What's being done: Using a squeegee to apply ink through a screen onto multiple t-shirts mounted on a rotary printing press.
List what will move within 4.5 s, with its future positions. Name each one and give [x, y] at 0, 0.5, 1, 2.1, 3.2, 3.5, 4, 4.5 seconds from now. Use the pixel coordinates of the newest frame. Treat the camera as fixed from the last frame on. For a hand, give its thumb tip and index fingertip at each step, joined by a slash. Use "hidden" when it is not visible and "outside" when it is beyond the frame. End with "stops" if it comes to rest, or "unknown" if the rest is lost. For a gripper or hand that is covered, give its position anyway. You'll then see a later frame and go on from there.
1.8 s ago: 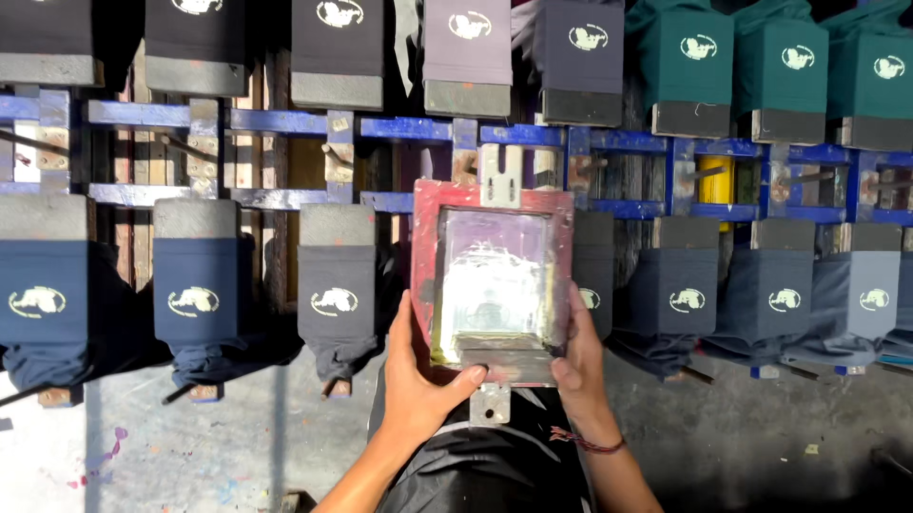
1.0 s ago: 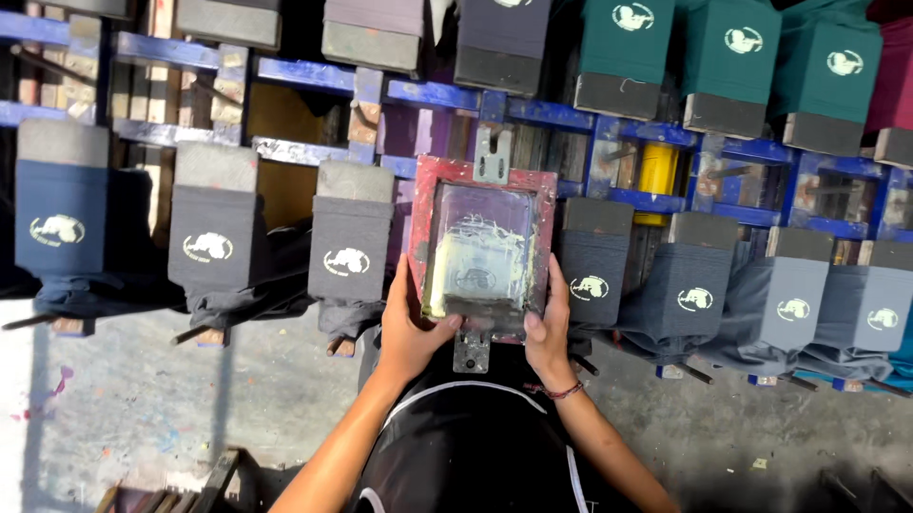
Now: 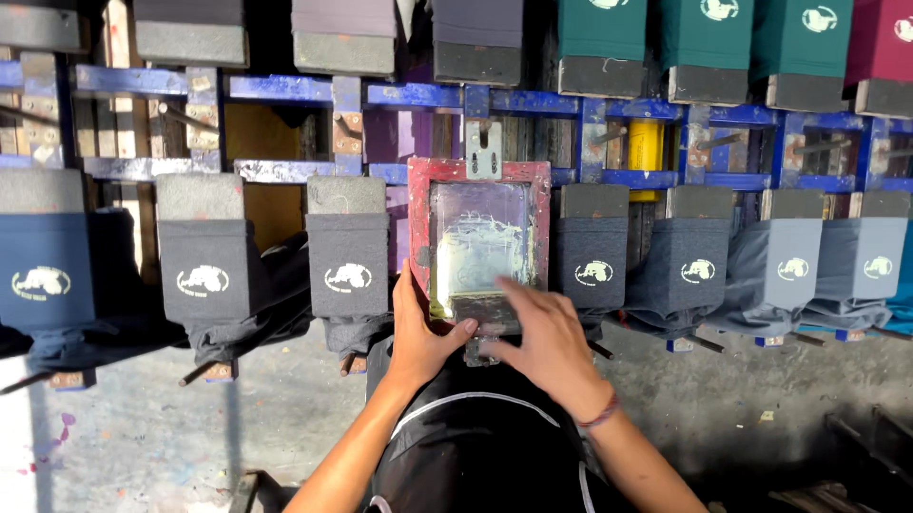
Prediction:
red-framed printing screen: [479, 245] [538, 259] [618, 243] [612, 250] stops
small dark squeegee: [482, 309] [548, 331] [633, 300] [634, 272] [616, 300] [621, 279] [622, 304] [620, 308]
left hand: [478, 321]/[404, 254] [522, 326]/[446, 269] [619, 297]/[536, 259] [589, 300]/[534, 259] [557, 296]/[521, 267] [563, 298]/[525, 269] [609, 321]/[535, 258] [614, 323]/[537, 258]
right hand: [495, 351]/[496, 279] [602, 329]/[606, 264] [678, 292]/[674, 240] [638, 297]/[650, 280] [623, 297]/[609, 300] [638, 289]/[613, 281] [640, 304]/[613, 289] [664, 318]/[674, 247]

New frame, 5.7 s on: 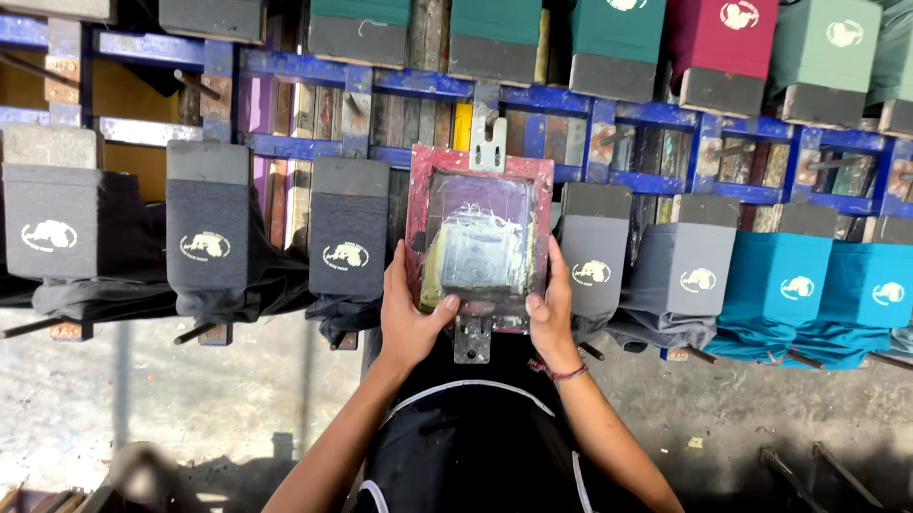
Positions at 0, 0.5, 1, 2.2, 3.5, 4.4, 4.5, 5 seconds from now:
red-framed printing screen: [479, 238] [476, 235] [471, 236] [621, 240] [615, 249] [670, 270] [711, 273] [749, 262]
small dark squeegee: [485, 302] [470, 298] [473, 303] [635, 292] [615, 264] [673, 334] [712, 336] [760, 312]
left hand: [459, 302]/[398, 240] [461, 301]/[398, 241] [463, 314]/[398, 240] [616, 288]/[541, 244] [601, 321]/[536, 254] [668, 344]/[582, 260] [720, 338]/[624, 260] [760, 311]/[667, 263]
right hand: [534, 300]/[556, 238] [479, 328]/[485, 275] [495, 321]/[479, 297] [676, 282]/[678, 235] [635, 272]/[610, 268] [726, 337]/[728, 262] [765, 329]/[758, 272] [798, 297]/[791, 250]

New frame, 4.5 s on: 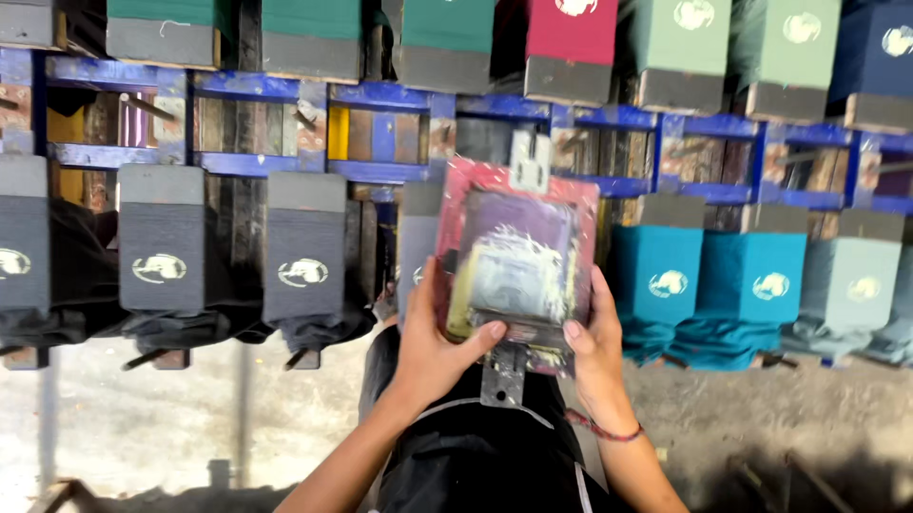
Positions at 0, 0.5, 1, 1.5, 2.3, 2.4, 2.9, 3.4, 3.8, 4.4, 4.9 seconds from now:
red-framed printing screen: [515, 265] [581, 253] [579, 250] [572, 249] [584, 251] [614, 261] [702, 249] [705, 259] [699, 256] [703, 261] [826, 274]
small dark squeegee: [516, 333] [596, 306] [582, 309] [573, 292] [590, 318] [620, 333] [710, 301] [705, 313] [686, 278] [709, 317] [841, 318]
left hand: [504, 334]/[427, 254] [579, 305]/[501, 258] [562, 317]/[495, 255] [566, 322]/[494, 256] [584, 340]/[502, 264] [615, 341]/[526, 259] [720, 299]/[630, 253] [688, 323]/[614, 268] [695, 331]/[616, 269] [701, 329]/[621, 267] [866, 313]/[743, 267]
right hand: [564, 323]/[589, 264] [627, 288]/[643, 240] [631, 310]/[645, 245] [590, 294]/[572, 295] [634, 338]/[647, 259] [684, 342]/[678, 263] [760, 289]/[751, 247] [751, 326]/[763, 258] [709, 292]/[685, 283] [759, 328]/[754, 259] [876, 306]/[861, 269]

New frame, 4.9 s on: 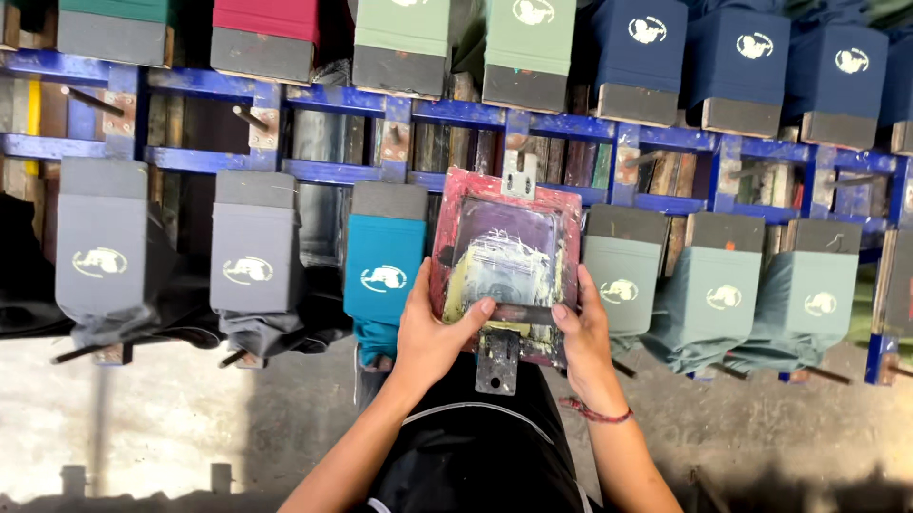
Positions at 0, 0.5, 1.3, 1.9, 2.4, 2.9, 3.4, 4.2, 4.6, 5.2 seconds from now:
red-framed printing screen: [505, 266] [519, 255] [514, 256] [556, 267] [648, 262] [660, 266] [646, 266] [649, 267] [649, 267] [723, 286]
small dark squeegee: [518, 315] [519, 314] [508, 320] [558, 337] [656, 317] [660, 324] [646, 322] [643, 308] [639, 327] [733, 350]
left hand: [492, 307]/[425, 257] [503, 320]/[441, 263] [505, 334]/[439, 260] [548, 348]/[469, 266] [657, 323]/[568, 273] [648, 326]/[569, 268] [642, 334]/[566, 268] [648, 338]/[568, 268] [653, 343]/[570, 270] [721, 355]/[637, 286]
right hand: [553, 302]/[579, 265] [556, 322]/[588, 257] [531, 337]/[511, 314] [610, 344]/[622, 272] [702, 308]/[695, 267] [705, 336]/[723, 256] [692, 325]/[708, 264] [674, 314]/[645, 303] [660, 347]/[644, 322] [795, 361]/[768, 298]

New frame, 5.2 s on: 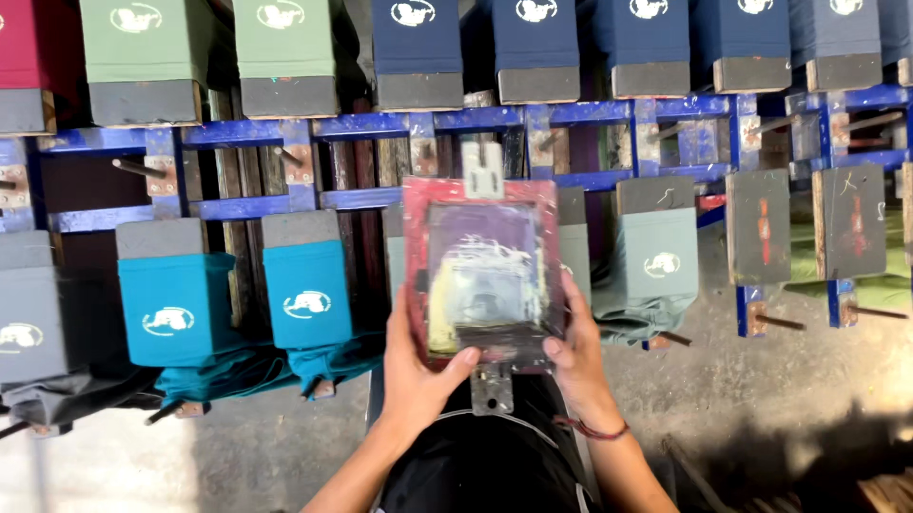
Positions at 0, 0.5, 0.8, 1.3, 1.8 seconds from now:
red-framed printing screen: [484, 275] [566, 245] [568, 259] [568, 254] [556, 247]
small dark squeegee: [501, 342] [582, 298] [583, 315] [586, 313] [563, 298]
left hand: [472, 353]/[402, 290] [568, 303]/[491, 261] [567, 325]/[491, 272] [572, 322]/[492, 267] [561, 315]/[483, 265]
right hand: [547, 346]/[558, 276] [623, 285]/[628, 238] [633, 309]/[630, 246] [643, 311]/[634, 245] [577, 311]/[569, 291]

